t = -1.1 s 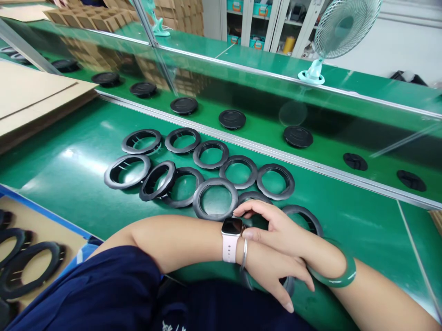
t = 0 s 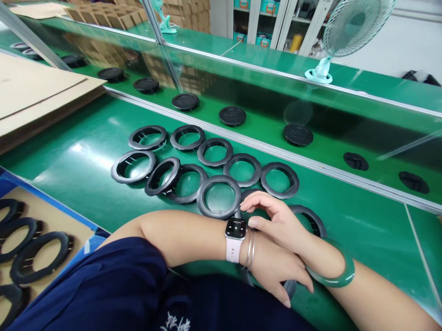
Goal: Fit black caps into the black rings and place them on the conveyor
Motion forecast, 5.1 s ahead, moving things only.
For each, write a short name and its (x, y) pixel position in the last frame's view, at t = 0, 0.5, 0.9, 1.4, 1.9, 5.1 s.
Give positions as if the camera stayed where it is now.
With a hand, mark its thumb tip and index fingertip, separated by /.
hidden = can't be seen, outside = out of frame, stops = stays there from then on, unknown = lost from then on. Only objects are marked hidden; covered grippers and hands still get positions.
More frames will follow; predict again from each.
left hand: (295, 310)/(314, 290) (294, 308)/(314, 293) (295, 308)/(313, 289) (294, 309)/(312, 289) (294, 308)/(312, 289) (284, 268)/(289, 244)
right hand: (247, 222)/(243, 210) (254, 224)/(242, 230) (255, 204)/(247, 220) (253, 204)/(247, 219) (253, 204)/(247, 220) (228, 284)/(233, 237)

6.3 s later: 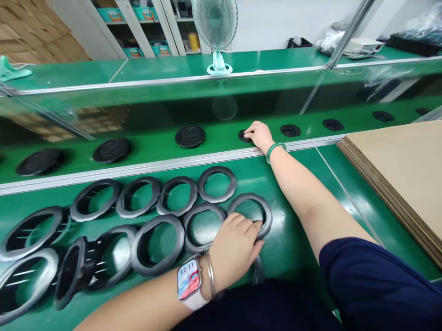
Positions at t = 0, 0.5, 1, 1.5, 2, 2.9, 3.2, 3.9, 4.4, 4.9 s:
black plastic ring: (249, 216) (224, 220) (224, 227) (218, 225) (219, 224) (222, 226) (220, 224) (223, 235) (219, 236) (222, 233)
round black cap: (246, 135) (249, 152) (224, 227) (230, 227) (227, 229) (228, 232) (228, 232) (225, 239) (221, 239) (223, 236)
left hand: (261, 243)/(264, 226) (214, 231)/(218, 212) (226, 252)/(219, 231) (227, 251)/(214, 226) (226, 250)/(214, 224) (224, 253)/(213, 230) (225, 249)/(210, 227) (221, 249)/(209, 221) (215, 243)/(205, 226) (212, 247)/(199, 222)
right hand: (246, 135)/(245, 134) (252, 151)/(252, 151) (230, 210)/(226, 211) (225, 229)/(224, 225) (231, 230)/(226, 231) (232, 234)/(217, 219) (227, 226)/(218, 214) (225, 218)/(231, 214) (224, 248)/(219, 219) (225, 235)/(225, 213)

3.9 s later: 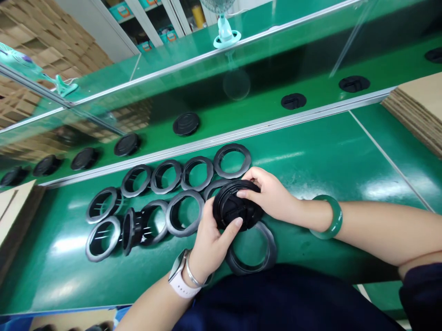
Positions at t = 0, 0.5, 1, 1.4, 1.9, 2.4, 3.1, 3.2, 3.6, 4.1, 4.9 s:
black plastic ring: (238, 206) (234, 207) (235, 203) (253, 146) (240, 112) (223, 114) stops
black plastic ring: (251, 247) (251, 247) (251, 247) (251, 241) (266, 247) (266, 224) (259, 215) (256, 211) (251, 206) stops
round black cap: (238, 207) (234, 207) (235, 204) (253, 145) (240, 110) (223, 113) stops
round black cap: (294, 101) (294, 101) (294, 101) (294, 101) (294, 101) (275, 102) (263, 180) (255, 201) (255, 202) (255, 204) (259, 200)
left hand: (237, 218)/(224, 194) (231, 213)/(221, 198) (227, 215)/(214, 194) (274, 283)/(263, 255) (277, 293)/(276, 272) (259, 237)/(256, 233) (261, 239)/(256, 228) (261, 235)/(254, 223) (259, 227)/(245, 204) (258, 227)/(245, 210) (260, 227)/(241, 209)
right hand: (238, 191)/(245, 187) (238, 216)/(232, 191) (239, 206)/(238, 186) (259, 142)/(258, 138) (253, 115)/(249, 110) (275, 105)/(275, 98) (265, 169)/(264, 170) (261, 191)/(260, 192) (258, 209)/(258, 211) (257, 210)/(257, 210) (257, 194)/(251, 181)

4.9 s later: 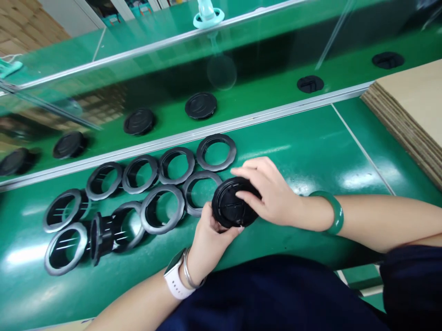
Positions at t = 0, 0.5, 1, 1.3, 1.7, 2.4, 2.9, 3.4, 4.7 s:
black plastic ring: (235, 203) (235, 211) (238, 213) (239, 219) (239, 222) (238, 222) (242, 214) (242, 143) (227, 92)
black plastic ring: (203, 194) (203, 194) (203, 194) (203, 194) (203, 194) (203, 194) (203, 194) (243, 230) hidden
round black cap: (235, 203) (235, 212) (238, 214) (238, 219) (239, 222) (238, 222) (242, 214) (242, 140) (227, 90)
round black cap: (310, 84) (310, 84) (310, 84) (310, 84) (310, 84) (310, 84) (310, 84) (310, 84) (287, 93)
left hand: (243, 226)/(224, 208) (238, 221)/(225, 201) (237, 221)/(228, 207) (237, 223)/(230, 211) (238, 224)/(231, 213) (237, 225)/(230, 215) (227, 222)/(228, 209) (254, 270)/(256, 231) unknown
right hand: (239, 193)/(232, 179) (237, 195)/(237, 191) (238, 208)/(238, 197) (245, 222)/(236, 207) (244, 226)/(235, 209) (245, 229)/(235, 210) (247, 215)/(237, 195) (257, 132)/(247, 134) (272, 96)/(274, 97)

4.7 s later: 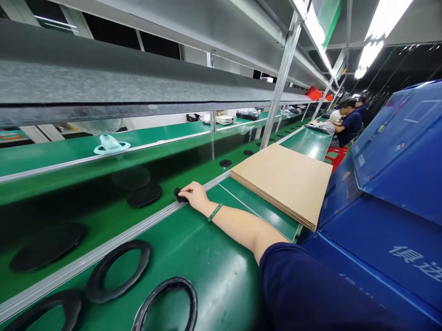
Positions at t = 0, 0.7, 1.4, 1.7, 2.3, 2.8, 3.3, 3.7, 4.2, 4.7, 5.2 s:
black plastic ring: hidden (151, 326) (159, 316) (159, 318) (159, 321) (159, 319) (159, 319) (159, 323) (161, 322) (163, 321) (166, 321)
round black cap: (181, 195) (146, 300) (137, 311) (138, 313) (139, 313) (139, 312) (140, 311) (141, 313) (142, 314) (146, 314) (149, 313)
right hand: (179, 193)/(181, 193) (148, 308)/(148, 305) (162, 314)/(157, 320) (161, 314)/(162, 319) (160, 319)/(158, 321) (159, 318)/(159, 320) (160, 318)/(161, 321) (158, 320)/(156, 320) (166, 316)/(151, 327) (167, 318)/(159, 323) (168, 318)/(150, 317)

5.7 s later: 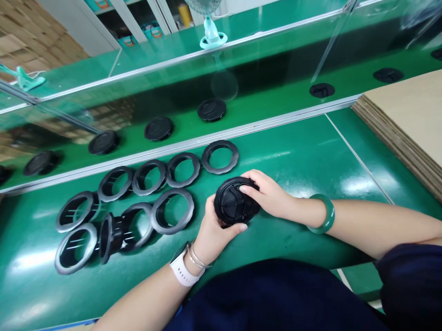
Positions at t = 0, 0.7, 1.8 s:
black plastic ring: (236, 201) (239, 206) (238, 210)
round black cap: (236, 201) (239, 207) (238, 210)
left hand: (245, 223)/(224, 195) (239, 214)/(230, 201) (236, 211)/(230, 205)
right hand: (242, 186)/(239, 183) (241, 192)/(247, 190) (240, 214)/(237, 196)

